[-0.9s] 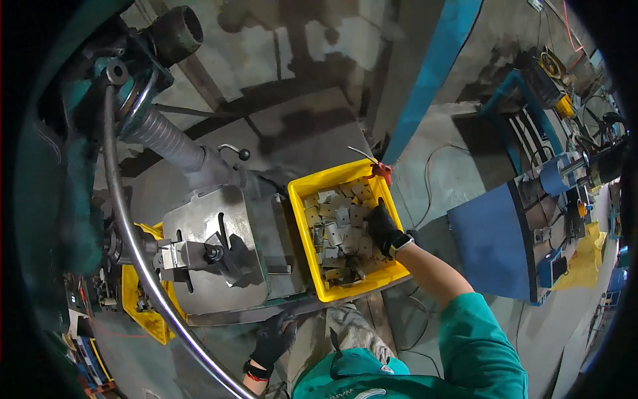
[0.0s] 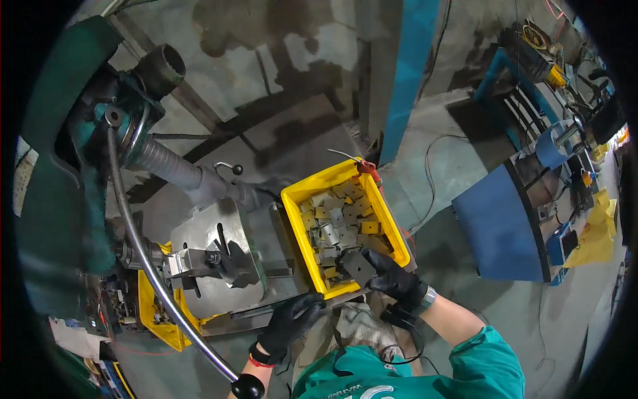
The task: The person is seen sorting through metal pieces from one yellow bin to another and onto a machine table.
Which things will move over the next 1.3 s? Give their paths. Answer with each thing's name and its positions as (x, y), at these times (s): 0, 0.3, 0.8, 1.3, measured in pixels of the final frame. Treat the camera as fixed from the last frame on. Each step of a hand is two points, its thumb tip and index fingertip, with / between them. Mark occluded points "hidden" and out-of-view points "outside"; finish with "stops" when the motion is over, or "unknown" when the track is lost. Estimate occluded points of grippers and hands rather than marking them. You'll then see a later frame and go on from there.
small gray metal bracket: (359, 267) (357, 263) (344, 269) (334, 269)
left hand: (317, 309)/(318, 299) (323, 287)/(321, 275) (341, 286)/(344, 262) (331, 284)/(333, 269)
right hand: (365, 286)/(348, 256) (350, 272)/(338, 268) (343, 274)/(330, 268) (339, 278)/(334, 274)

